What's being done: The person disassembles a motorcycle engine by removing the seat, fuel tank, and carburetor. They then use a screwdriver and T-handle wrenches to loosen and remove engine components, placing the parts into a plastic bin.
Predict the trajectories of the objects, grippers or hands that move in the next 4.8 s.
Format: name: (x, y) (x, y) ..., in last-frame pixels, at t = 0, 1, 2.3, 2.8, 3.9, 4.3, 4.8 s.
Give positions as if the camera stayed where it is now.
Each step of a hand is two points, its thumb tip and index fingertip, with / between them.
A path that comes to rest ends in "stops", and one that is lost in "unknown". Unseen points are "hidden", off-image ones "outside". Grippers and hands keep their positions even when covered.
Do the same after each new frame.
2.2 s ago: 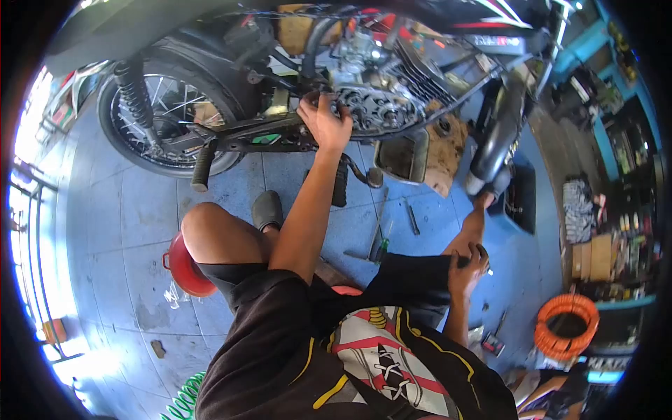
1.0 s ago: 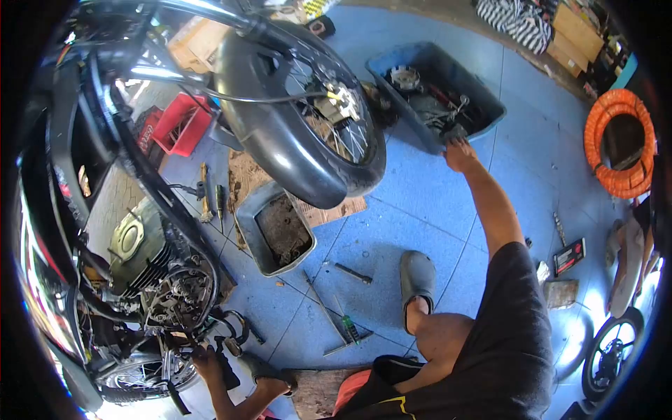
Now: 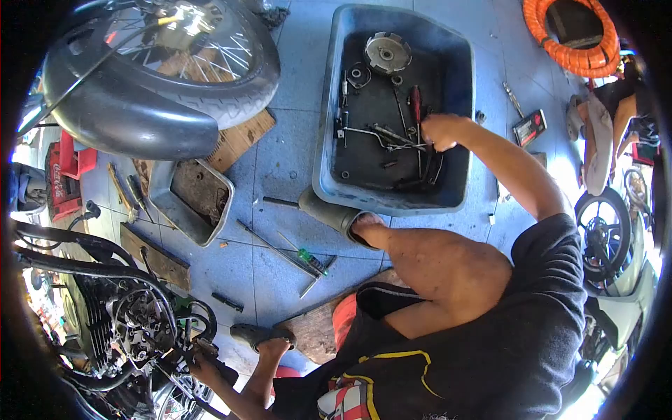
gear shift shaft with lever arm: (430, 163) (477, 178) (209, 391) (196, 378) (181, 381) (185, 375) (188, 363)
left hand: (194, 348)/(195, 347) (194, 346)/(187, 347) (217, 393)/(212, 368) (209, 379)/(205, 368) (212, 387)/(200, 373) (216, 378)/(206, 374) (214, 372)/(204, 371)
right hand: (444, 149)/(440, 143) (492, 113)/(487, 146) (181, 408)/(199, 396) (168, 374)/(184, 367) (181, 382)/(185, 375) (202, 383)/(192, 374) (222, 362)/(205, 358)

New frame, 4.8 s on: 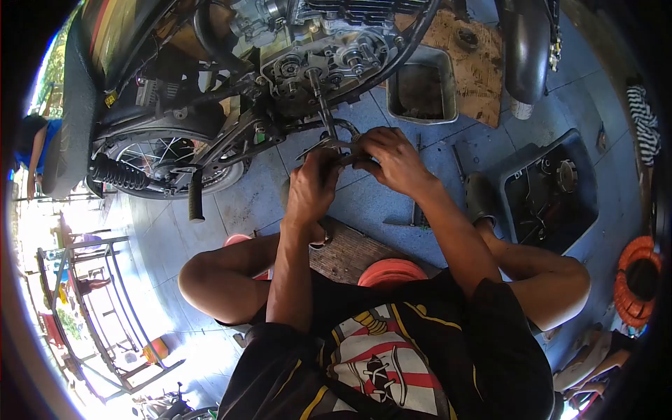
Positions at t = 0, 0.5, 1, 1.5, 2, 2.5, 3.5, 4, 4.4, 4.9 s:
gear shift shaft with lever arm: (331, 131) (332, 129) (326, 120) (328, 118) (324, 122) (324, 119) (323, 130) (322, 124) (320, 126) (317, 124)
T-handle socket wrench: (415, 205) (415, 205) (415, 205) (415, 205) (415, 205) (413, 191) (409, 201) (413, 166) (407, 179) (416, 189)
left hand: (338, 166)/(331, 154) (334, 168)/(330, 158) (329, 150)/(326, 137) (331, 148)/(328, 138) (329, 148)/(320, 134) (330, 148)/(322, 138) (312, 147)/(315, 137) (298, 135)/(313, 134) (287, 135)/(312, 134) (265, 143)/(300, 134)
right hand: (360, 171)/(357, 149) (353, 165)/(352, 149) (345, 153)/(349, 137) (346, 151)/(350, 135) (419, 154)/(417, 146) (413, 188)/(413, 186) (430, 195)/(446, 178) (431, 165)/(449, 152) (428, 169)/(443, 159) (432, 174)/(444, 162)

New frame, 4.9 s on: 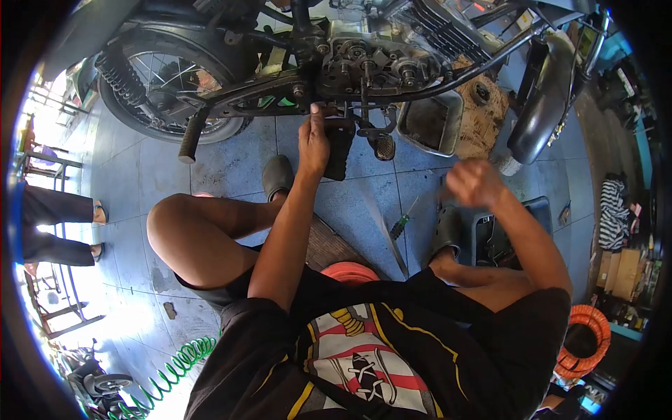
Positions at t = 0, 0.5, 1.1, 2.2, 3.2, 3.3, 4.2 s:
gear shift shaft with lever arm: (364, 110) (365, 110) (365, 110) (363, 109) (364, 97) stops
T-handle socket wrench: (436, 195) (446, 178) (435, 175) (401, 202) (433, 141) (439, 145) (517, 202)
left hand: (312, 105)/(340, 113) (314, 106)/(339, 112) (351, 132)/(357, 123) (331, 104)/(347, 111) (362, 97)/(355, 77) (374, 94)/(370, 73) (371, 111)/(361, 99)
right hand: (444, 189)/(458, 182) (444, 183)/(462, 178) (440, 180)/(461, 173) (430, 201)/(449, 190) (436, 164)/(453, 155) (434, 167)/(450, 158) (461, 207)/(475, 197)

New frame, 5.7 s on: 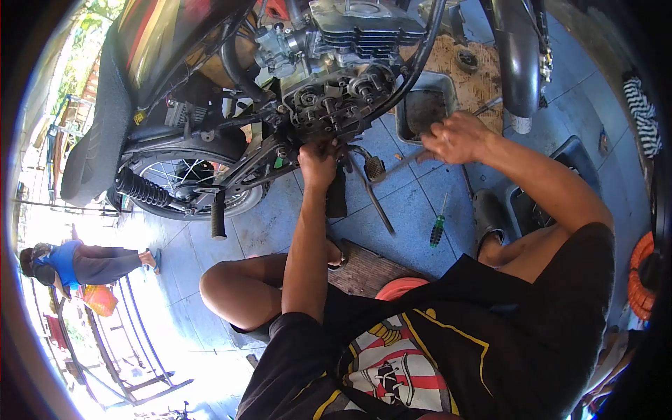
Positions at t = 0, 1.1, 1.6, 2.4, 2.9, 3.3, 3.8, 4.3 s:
T-handle socket wrench: (425, 150) (420, 133) (416, 126) (416, 128) (421, 121) (417, 114) (413, 114) (419, 115)
right hand: (426, 157)/(441, 140) (420, 145)/(433, 126) (415, 137)/(426, 120) (416, 141)/(430, 120) (421, 137)/(432, 112) (427, 123)/(432, 110) (418, 118)/(422, 108) (431, 121)/(441, 113)

